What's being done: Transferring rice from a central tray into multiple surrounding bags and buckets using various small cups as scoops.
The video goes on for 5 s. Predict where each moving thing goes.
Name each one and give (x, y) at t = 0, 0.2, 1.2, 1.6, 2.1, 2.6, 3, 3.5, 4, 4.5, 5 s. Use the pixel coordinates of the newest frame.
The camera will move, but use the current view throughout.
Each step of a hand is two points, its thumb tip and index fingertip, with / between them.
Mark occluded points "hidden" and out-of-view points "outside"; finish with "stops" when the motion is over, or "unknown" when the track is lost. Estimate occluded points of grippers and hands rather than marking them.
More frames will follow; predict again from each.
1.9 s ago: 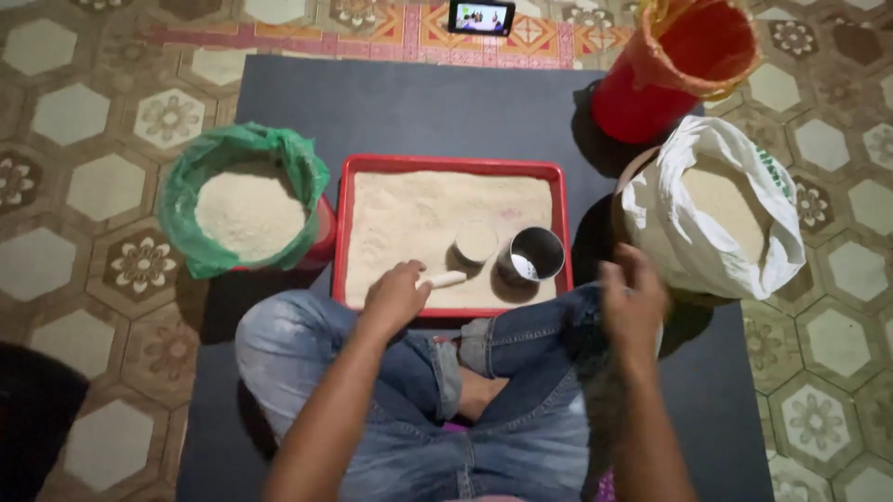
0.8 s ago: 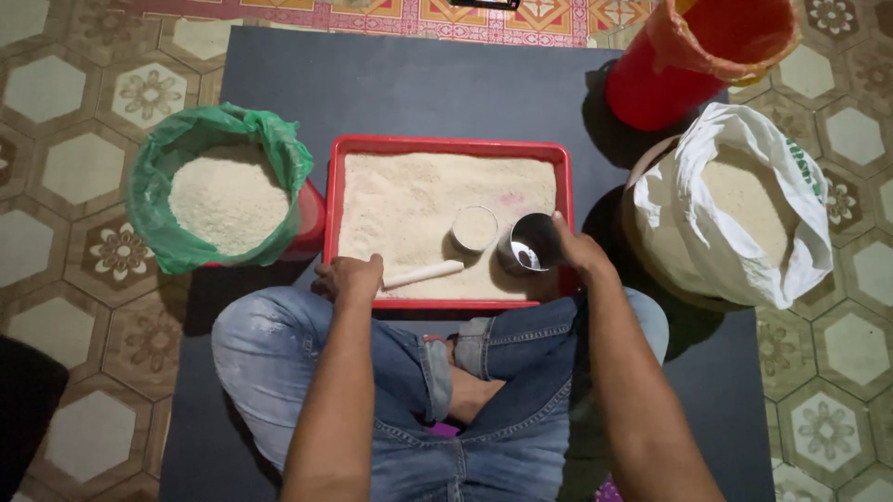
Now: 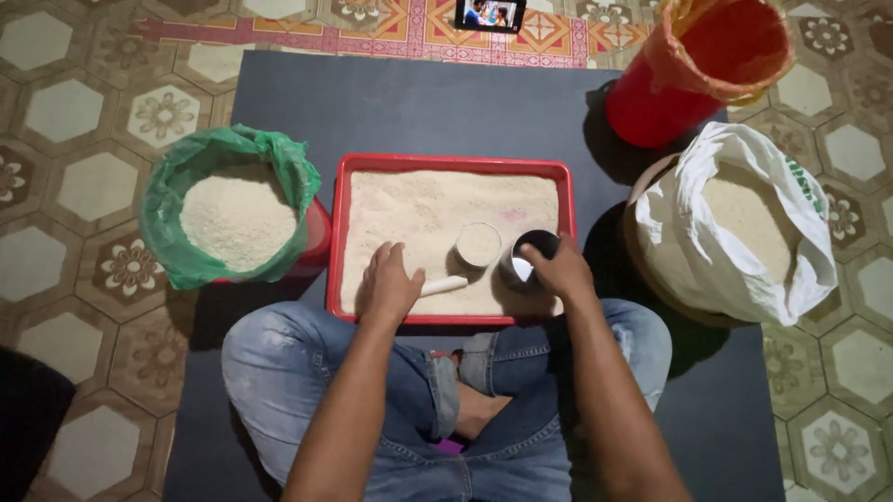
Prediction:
small shiny metal cup: (477, 248) (477, 248) (470, 234) (435, 209) (254, 169) (244, 187) (253, 181) (388, 231) (411, 262) (414, 255) (425, 244)
large dark metal cup: (532, 259) (524, 252) (535, 240) (530, 240) (529, 238) (527, 240) (527, 234) (449, 228) (457, 230) (451, 228) (538, 195)
left hand: (407, 276)/(382, 250) (411, 278)/(389, 250) (487, 258)/(452, 211) (461, 223)/(412, 184) (223, 131)/(181, 146) (187, 150)/(187, 166) (212, 143)/(190, 159) (376, 204)/(344, 209) (412, 227)/(374, 241) (432, 280)/(392, 231) (436, 245)/(402, 241)
right hand: (530, 248)/(558, 249) (519, 259)/(551, 245) (514, 262)/(557, 215) (511, 261)/(555, 214) (510, 258)/(554, 213) (510, 258)/(553, 214) (507, 250)/(560, 212) (430, 242)/(473, 202) (465, 246)/(484, 243) (469, 236)/(487, 236) (518, 212)/(577, 192)

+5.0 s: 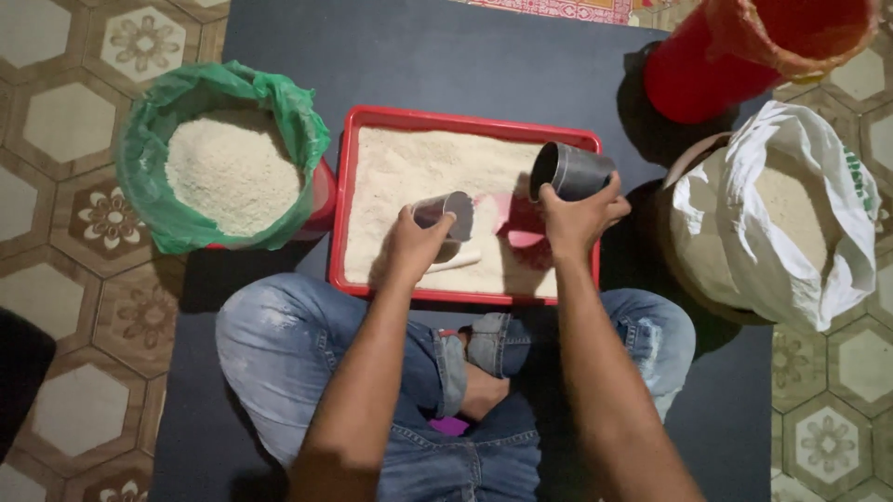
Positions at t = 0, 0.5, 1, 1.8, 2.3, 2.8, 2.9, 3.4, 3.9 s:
small shiny metal cup: (444, 218) (431, 199) (436, 193) (556, 185) (556, 204) (534, 204) stops
large dark metal cup: (572, 173) (512, 157) (482, 188) (600, 189) (604, 186) (581, 183) (577, 181) (565, 184) (593, 213)
white plastic tube: (449, 262) (449, 262) (449, 262) (449, 262) (449, 262) (449, 262) (449, 262) (449, 262) (476, 267)
left hand: (455, 220)/(417, 211) (438, 203)/(403, 210) (417, 190)/(406, 198) (520, 211)/(523, 158) (501, 238)/(531, 209) (491, 267)/(506, 232) (494, 269)/(506, 235) (494, 265)/(501, 243) (451, 258)/(445, 248)
right hand: (546, 189)/(614, 173) (486, 190)/(536, 148) (468, 224)/(502, 169) (591, 215)/(648, 210) (563, 218)/(654, 199) (547, 230)/(633, 188) (544, 230)/(630, 187) (538, 232)/(615, 190) (562, 250)/(647, 201)

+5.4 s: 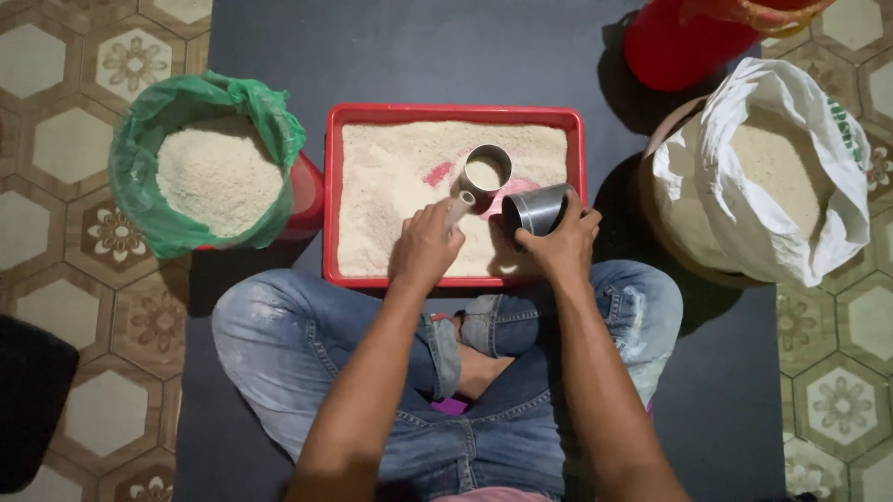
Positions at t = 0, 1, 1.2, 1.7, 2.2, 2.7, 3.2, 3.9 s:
large dark metal cup: (539, 212) (533, 221) (535, 220) (465, 218) (494, 217) (541, 146) (515, 132) (510, 151)
white plastic tube: (458, 209) (366, 193) (358, 196) stops
left hand: (455, 232)/(450, 204) (412, 204)/(393, 189) (418, 206)/(395, 192) (426, 210)/(429, 207) (453, 227)/(450, 210) (427, 255)/(411, 245) (423, 252)/(411, 244) (419, 249)/(409, 241)
right hand: (517, 236)/(569, 193) (509, 238)/(563, 206) (504, 239)/(558, 208) (429, 243)/(483, 207) (483, 233)/(533, 213) (509, 191)/(569, 129) (498, 181)/(528, 114) (500, 194)/(520, 126)

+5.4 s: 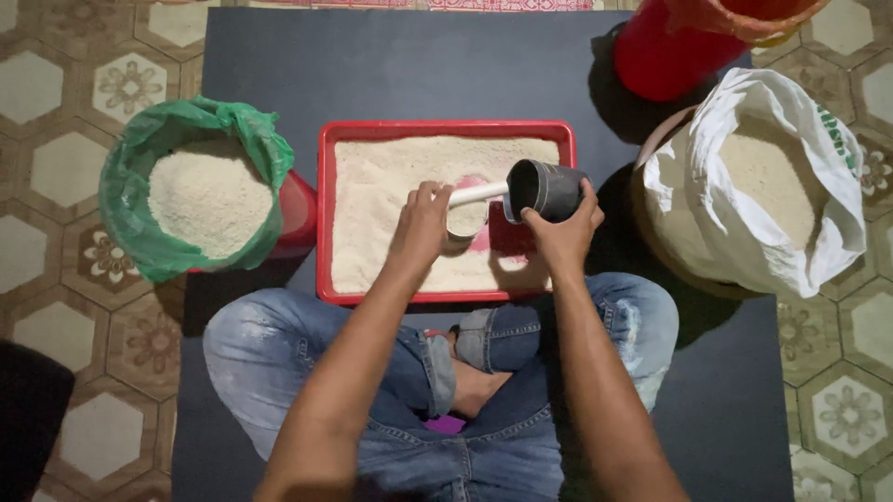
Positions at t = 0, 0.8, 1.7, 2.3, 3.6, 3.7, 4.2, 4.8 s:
small shiny metal cup: (465, 220) (465, 220) (465, 214) (243, 156) (211, 177) (206, 176) (348, 183) (394, 232)
large dark metal cup: (546, 191) (542, 195) (539, 194) (537, 195) (542, 201) (539, 205) stops
white plastic tube: (469, 195) (445, 271) (440, 276) stops
left hand: (447, 213)/(457, 194) (417, 281)/(432, 258) (478, 231)/(443, 184) (272, 154)/(175, 132) (187, 153)/(142, 157) (182, 180)/(165, 157) (341, 172)/(304, 160) (415, 231)/(360, 220)
right hand: (523, 213)/(584, 179) (524, 214)/(584, 183) (521, 213)/(582, 182) (521, 214)/(579, 181) (518, 220)/(577, 186) (514, 227)/(572, 189) (504, 226)/(565, 190) (501, 225)/(562, 187)

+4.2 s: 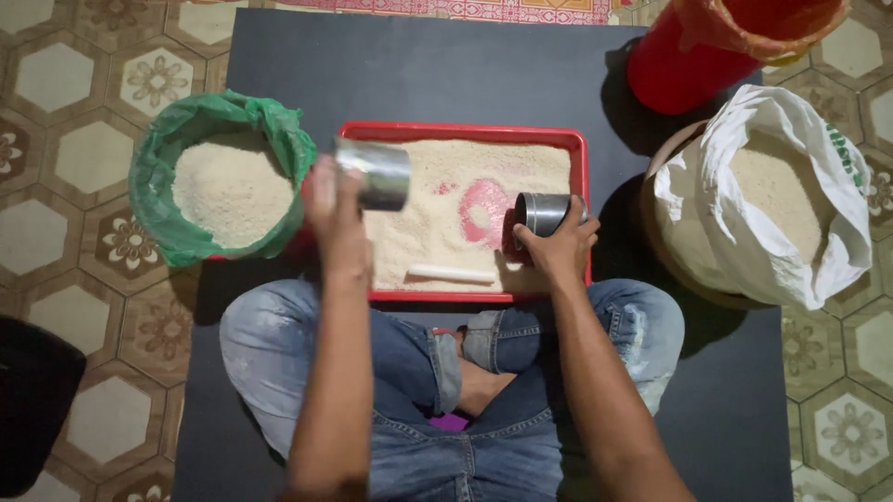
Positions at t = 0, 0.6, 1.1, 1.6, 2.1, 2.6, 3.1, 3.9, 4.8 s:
small shiny metal cup: (373, 176) (407, 230) (445, 225) (396, 210) (395, 232) (428, 202) (502, 222) (494, 222) (494, 222)
large dark metal cup: (547, 215) (544, 211) (509, 214) (551, 203) (463, 217) (494, 213) (566, 188) (555, 194) (545, 234)
white plastic tube: (451, 275) (451, 275) (451, 275) (451, 275) (451, 275) (451, 275) (451, 275) (451, 275) (470, 268)
left hand: (362, 168)/(325, 156) (427, 231)/(373, 219) (453, 230)/(421, 222) (402, 210)/(361, 218) (420, 241)/(362, 222) (424, 216)/(398, 192) (504, 258)/(506, 255) (495, 281)/(497, 258) (457, 285)/(456, 267)
right hand: (514, 230)/(574, 196) (511, 229)/(572, 194) (491, 250)/(532, 192) (520, 223)/(581, 188) (440, 255)/(479, 204) (496, 226)/(530, 213) (539, 230)/(607, 170) (534, 244)/(582, 183) (569, 179)/(580, 179)

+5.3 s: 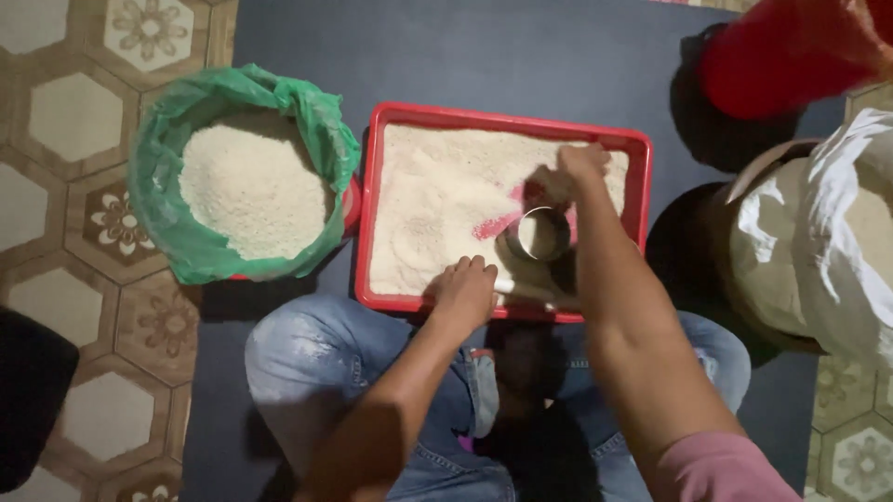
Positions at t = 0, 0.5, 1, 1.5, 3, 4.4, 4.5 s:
large dark metal cup: (608, 271) (608, 271) (608, 271) (608, 271) (606, 270) (568, 275) (602, 265)
white plastic tube: (498, 283) (504, 289) (509, 295) (513, 292) (424, 150) (469, 222) (469, 222)
left hand: (493, 295)/(489, 275) (483, 302)/(479, 285) (496, 298)/(494, 279) (484, 291)/(485, 287) (398, 178)/(398, 160) (450, 261)/(407, 245) (443, 258)/(398, 250)
right hand: (556, 151)/(593, 146) (457, 180)/(468, 166) (560, 182)/(574, 172) (491, 178)/(504, 161) (599, 272)/(643, 249) (561, 263)/(617, 240) (571, 261)/(644, 251)

